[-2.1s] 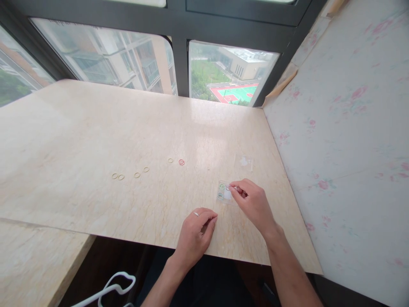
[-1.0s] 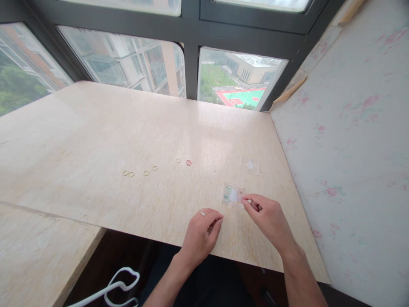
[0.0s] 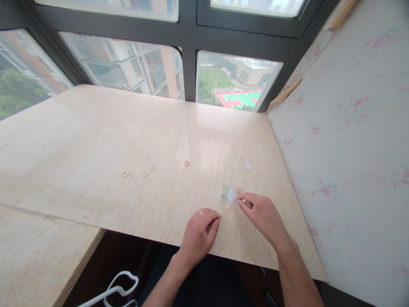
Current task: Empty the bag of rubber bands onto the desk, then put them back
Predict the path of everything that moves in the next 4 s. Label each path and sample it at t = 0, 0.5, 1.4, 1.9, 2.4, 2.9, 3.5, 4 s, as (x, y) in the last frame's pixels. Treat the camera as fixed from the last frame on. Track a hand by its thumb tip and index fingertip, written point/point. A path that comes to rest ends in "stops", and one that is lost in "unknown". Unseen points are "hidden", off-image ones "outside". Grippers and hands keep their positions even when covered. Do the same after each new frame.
right hand: (240, 200)/(237, 202) (240, 199)/(236, 200) (229, 197)/(232, 204) (230, 199)/(235, 206) (228, 199)/(232, 205) (229, 198)/(235, 204) (234, 187)/(233, 190) (228, 198)/(230, 204)

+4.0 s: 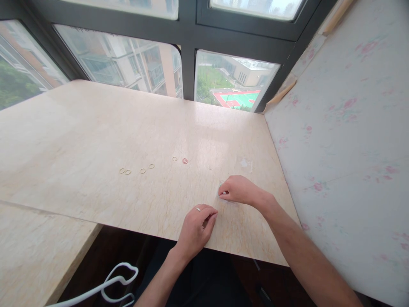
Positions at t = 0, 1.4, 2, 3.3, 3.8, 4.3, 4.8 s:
right hand: (225, 194)/(227, 200) (227, 192)/(227, 196) (231, 185)/(232, 187) (227, 186)/(223, 187) (222, 192)/(225, 197) stops

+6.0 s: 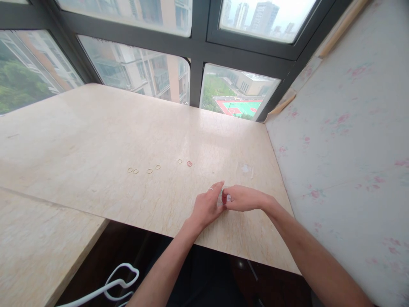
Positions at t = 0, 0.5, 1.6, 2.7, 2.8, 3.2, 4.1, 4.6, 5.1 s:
yellow rubber band: (135, 171) (135, 171) (135, 171) (155, 170) (155, 170) (157, 171) stops
yellow rubber band: (150, 171) (150, 171) (150, 171) (163, 171) stops
left hand: (223, 203)/(223, 183) (226, 207)/(221, 182) (142, 175)/(134, 166) (155, 172)/(158, 165) (157, 172)/(161, 167) (159, 171)/(160, 172) (185, 180)/(187, 177) (193, 179)/(191, 171) (188, 172)/(189, 173)
right hand: (230, 205)/(230, 208) (230, 197)/(229, 199) (217, 230)/(216, 233) (192, 164)/(190, 163) (191, 165)/(189, 165) (190, 166)/(191, 166) (194, 169)/(193, 170) (196, 169)/(193, 171) (189, 169)/(189, 170)

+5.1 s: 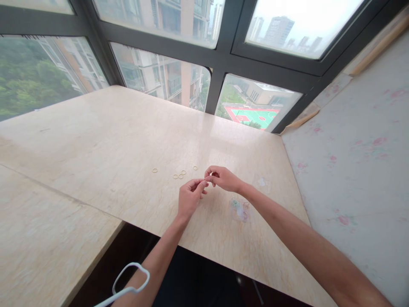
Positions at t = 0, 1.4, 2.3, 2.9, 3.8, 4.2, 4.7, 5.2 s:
red rubber bands: (207, 179) (229, 202) (246, 214) stops
yellow rubber band: (155, 171) (155, 171) (157, 173) (158, 174) (173, 177) hidden hidden hidden
left hand: (207, 181)/(206, 181) (231, 204)/(230, 204) (165, 180)/(161, 172) (157, 172)/(159, 172) (171, 177)/(173, 180) (174, 177)/(176, 179) (173, 176)/(175, 180) (169, 174)/(169, 177)
right hand: (207, 178)/(207, 179) (232, 202)/(230, 205) (253, 212)/(248, 212) (212, 178)/(210, 179) (199, 172)/(199, 175) (188, 174)/(188, 175) (186, 175)/(186, 176) (187, 174)/(191, 176)

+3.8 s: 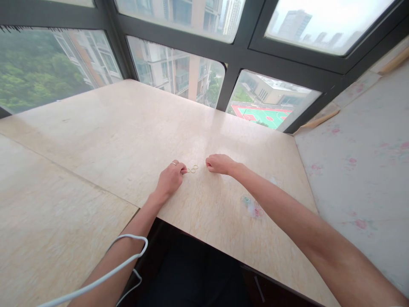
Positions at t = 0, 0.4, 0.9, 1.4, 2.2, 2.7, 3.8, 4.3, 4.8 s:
yellow rubber band: (186, 171) hidden hidden hidden (186, 173) (192, 177) (192, 178) (192, 178) (179, 178)
yellow rubber band: (188, 171) (188, 172) (189, 172) (188, 172) (187, 173) (193, 177) (192, 178) (192, 178) (180, 178)
yellow rubber band: (195, 166) (195, 166) (195, 167) (196, 167) (192, 168) (194, 176) (193, 178) (193, 178) (180, 177)
yellow rubber band: (206, 164) hidden hidden hidden (192, 168) (194, 176) (193, 178) (193, 178) (180, 178)
left hand: (183, 170)/(185, 173) (186, 170)/(188, 172) (186, 170)/(186, 173) (182, 167)/(182, 170) (188, 173)/(187, 174) (196, 173)/(196, 178) (196, 179)/(195, 180) (198, 181)/(196, 180) (185, 178)/(181, 181)
right hand: (211, 167)/(210, 170) (200, 168)/(199, 169) (198, 169)/(197, 170) (199, 168)/(202, 170) (193, 168)/(196, 170) (193, 177)/(196, 178) (196, 181)/(192, 181) (198, 193)/(188, 186) (200, 175)/(195, 172)

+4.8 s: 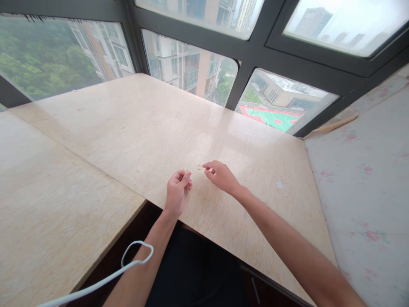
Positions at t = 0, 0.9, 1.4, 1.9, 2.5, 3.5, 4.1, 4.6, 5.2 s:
yellow rubber band: (187, 172) (194, 174) (211, 184) (224, 195) (240, 206) (249, 213) (256, 209) (252, 208) (250, 207)
yellow rubber band: (187, 172) (194, 174) (211, 184) (224, 195) (240, 206) (249, 213) (256, 209) (252, 208) (250, 207)
yellow rubber band: (199, 167) (200, 177) (212, 184) (226, 196) (243, 207) (250, 214) (257, 210) (252, 209) (250, 207)
yellow rubber band: (187, 172) (194, 174) (211, 184) (224, 195) (240, 206) (249, 213) (256, 209) (252, 208) (250, 207)
yellow rubber band: (187, 172) (194, 174) (211, 184) (224, 195) (240, 206) (249, 213) (256, 209) (252, 208) (250, 207)
left hand: (192, 173)/(188, 176) (197, 174)/(194, 177) (214, 186)/(210, 185) (229, 200)/(226, 197) (241, 211)/(244, 211) (255, 215)/(253, 217) (257, 209)/(259, 212) (250, 208)/(254, 203) (254, 219)/(252, 193)
right hand: (206, 171)/(202, 168) (199, 179)/(200, 180) (214, 187)/(212, 189) (233, 204)/(226, 200) (248, 211)/(240, 209) (256, 216)/(252, 221) (265, 215)/(259, 214) (261, 211)/(257, 212) (283, 211)/(278, 206)

